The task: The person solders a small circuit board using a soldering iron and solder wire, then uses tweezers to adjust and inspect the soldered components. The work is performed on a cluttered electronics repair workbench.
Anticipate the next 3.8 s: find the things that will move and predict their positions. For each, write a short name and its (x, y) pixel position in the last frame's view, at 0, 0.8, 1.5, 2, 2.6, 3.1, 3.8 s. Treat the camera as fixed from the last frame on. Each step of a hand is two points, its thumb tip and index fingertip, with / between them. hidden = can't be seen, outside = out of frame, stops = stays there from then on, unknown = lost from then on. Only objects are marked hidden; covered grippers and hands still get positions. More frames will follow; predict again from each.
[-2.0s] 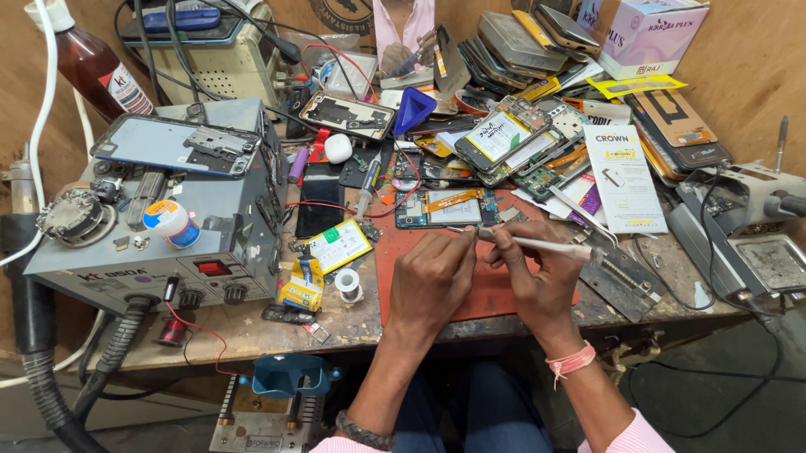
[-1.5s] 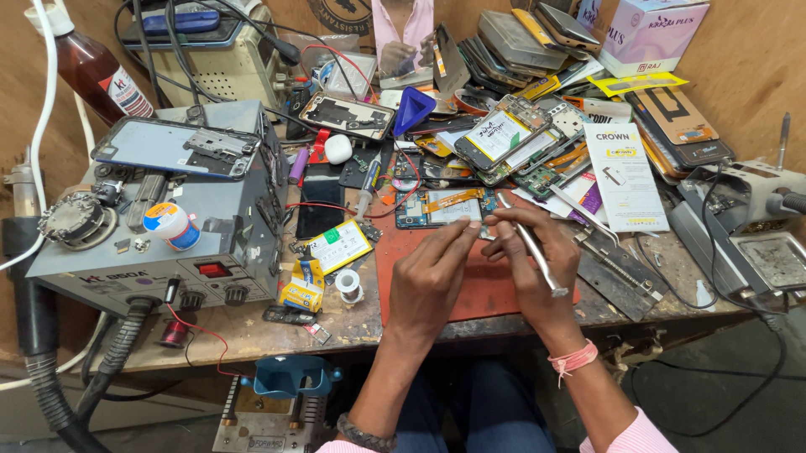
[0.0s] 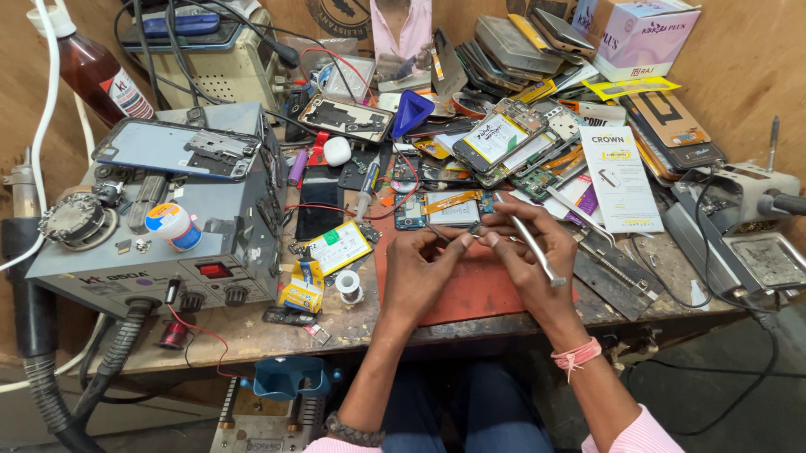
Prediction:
slim silver metal hand tool: (530, 242) (508, 231) stops
left hand: (468, 237)/(467, 235) (451, 239)/(445, 243) (455, 238)/(452, 233) (458, 235)/(456, 237) stops
right hand: (491, 236)/(500, 207) (482, 230)/(476, 224) stops

